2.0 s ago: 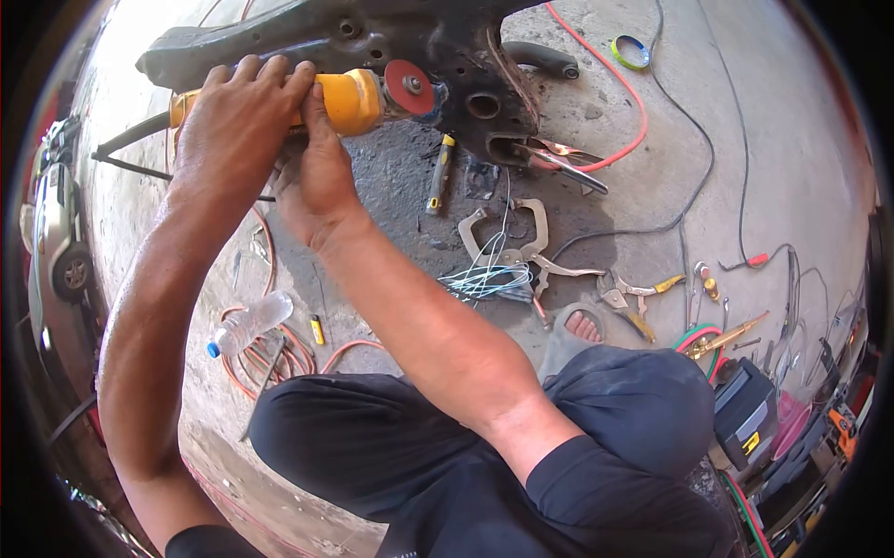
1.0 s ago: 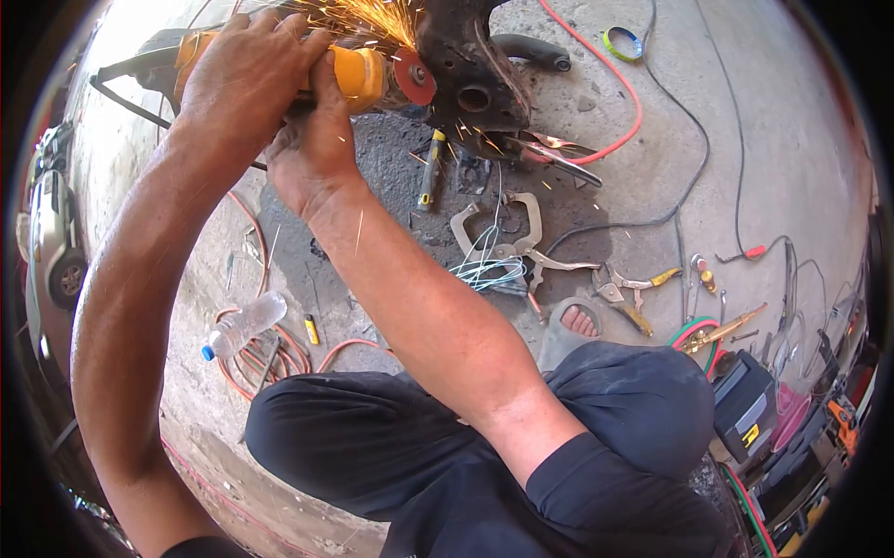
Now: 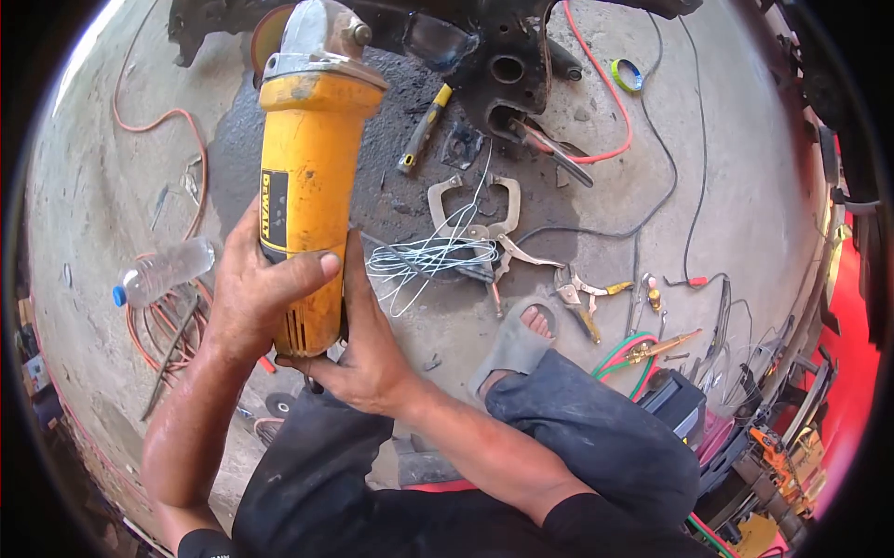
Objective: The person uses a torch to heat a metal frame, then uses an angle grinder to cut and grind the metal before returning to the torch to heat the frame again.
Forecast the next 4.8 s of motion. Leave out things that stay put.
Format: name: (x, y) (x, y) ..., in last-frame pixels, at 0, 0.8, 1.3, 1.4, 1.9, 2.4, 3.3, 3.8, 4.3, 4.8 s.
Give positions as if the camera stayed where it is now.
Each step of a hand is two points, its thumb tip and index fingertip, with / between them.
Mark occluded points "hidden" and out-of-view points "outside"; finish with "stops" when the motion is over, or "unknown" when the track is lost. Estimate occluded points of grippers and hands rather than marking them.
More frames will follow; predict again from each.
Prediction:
yellow angle grinder: (310, 174) hidden (813, 487) (801, 385) (700, 228) (706, 231) (688, 237) stops
brass gas torch: (661, 347) (661, 347) (661, 347) (661, 347) (661, 347) (661, 347) (661, 347) (738, 443) hidden outside
red lighter: (265, 364) (265, 364) (265, 364) (265, 364) (265, 364) (265, 364) (265, 364) (263, 345) (257, 274) (153, 271)

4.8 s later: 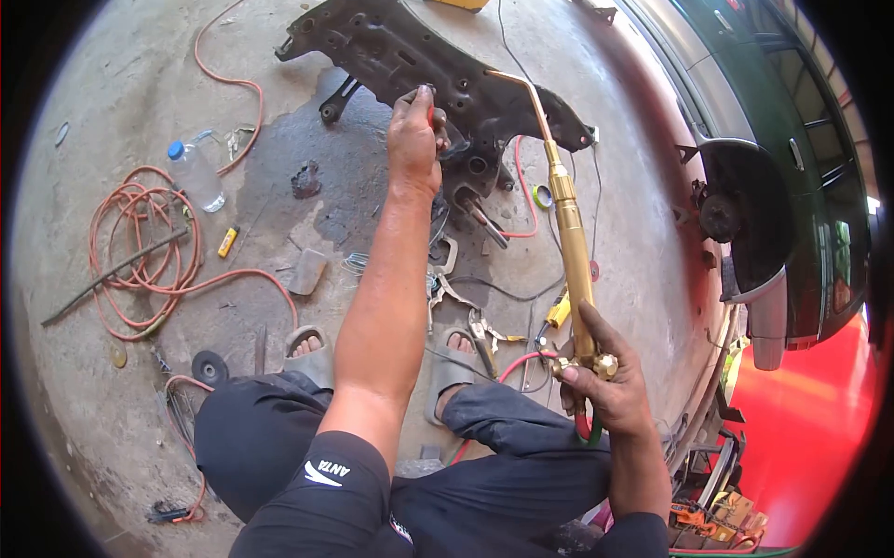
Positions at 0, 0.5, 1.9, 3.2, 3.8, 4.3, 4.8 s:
brass gas torch: (571, 240) (547, 233) (617, 226) (507, 194) (498, 190) (487, 187) (488, 187)
red lighter: (430, 117) (463, 108) hidden (211, 315) stops
left hand: (422, 92)/(434, 94) (442, 84)/(474, 103) (258, 259)/(261, 265) (504, 172)/(522, 173) (521, 193)/(495, 172) (508, 189)/(486, 170) (508, 192)/(489, 173)
right hand: (562, 373)/(575, 305) (553, 362)/(556, 303) (601, 325)/(612, 271) (510, 243)/(511, 232) (509, 233)/(510, 237) (494, 228)/(496, 232) (490, 237)/(498, 232)

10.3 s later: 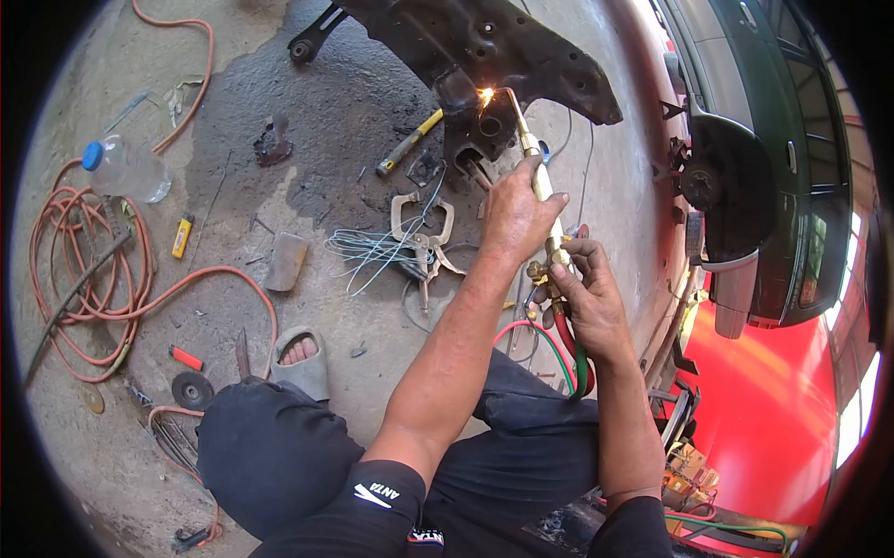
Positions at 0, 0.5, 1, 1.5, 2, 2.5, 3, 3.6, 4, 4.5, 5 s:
brass gas torch: (542, 184) (542, 184) (541, 185) (541, 186) (539, 186) (538, 185) (564, 164) (551, 200) (551, 190) (562, 182) (530, 166)
right hand: (553, 266)/(557, 254) (574, 250)/(546, 249) (577, 247)/(547, 246) (577, 247)/(547, 246) (576, 247)/(546, 246) (576, 247)/(546, 246) (574, 279)/(582, 248) (576, 276)/(573, 263) (579, 266)/(575, 255) (593, 266)/(579, 252) (553, 256)/(547, 233)

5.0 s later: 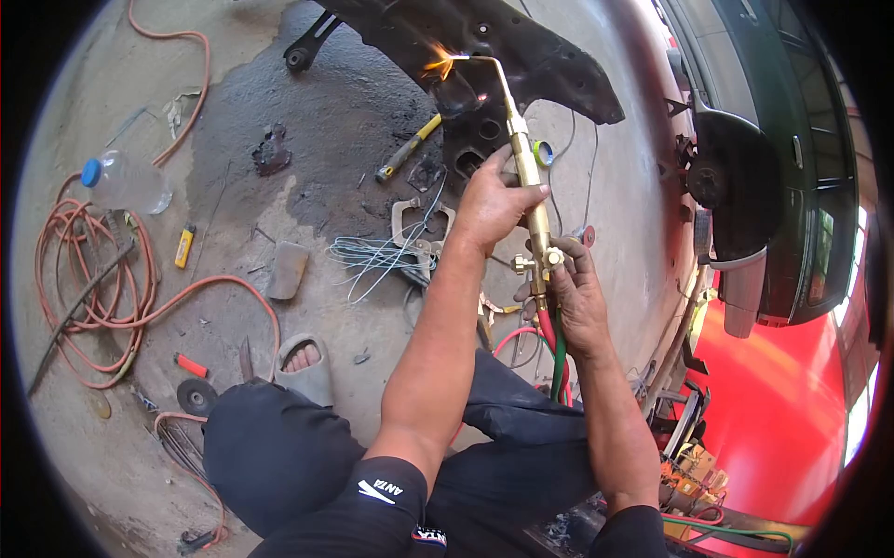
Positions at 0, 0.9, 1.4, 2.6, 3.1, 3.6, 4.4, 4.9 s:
left hand: (545, 187)/(515, 145) (531, 193)/(504, 151) stops
right hand: (552, 262)/(546, 239) (530, 260)/(540, 247) stops

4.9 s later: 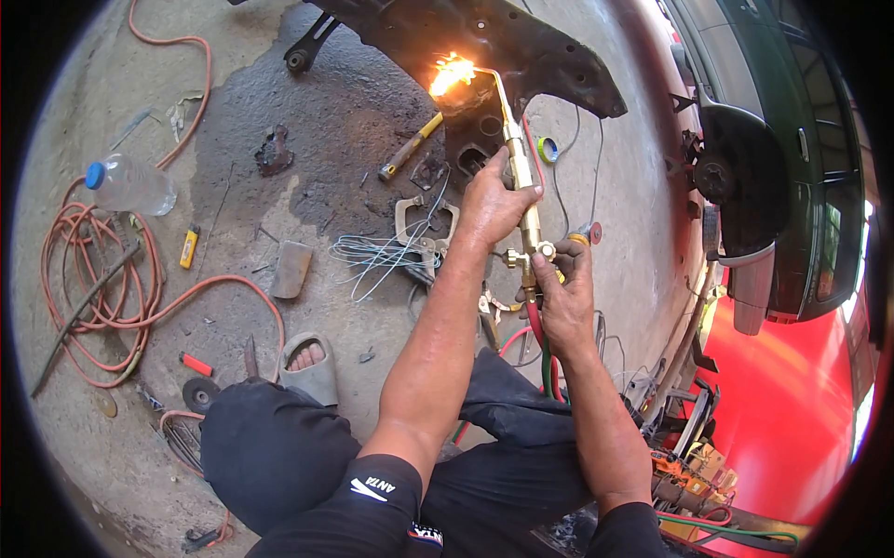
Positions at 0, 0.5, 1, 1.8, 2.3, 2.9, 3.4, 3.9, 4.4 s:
right hand: (537, 256)/(551, 248) (536, 255)/(549, 247) (538, 255)/(548, 247) (533, 256)/(544, 247) (531, 254)/(542, 246) (534, 254)/(544, 244) (533, 256)/(539, 244) (544, 253)/(534, 235) (552, 249)/(546, 247)

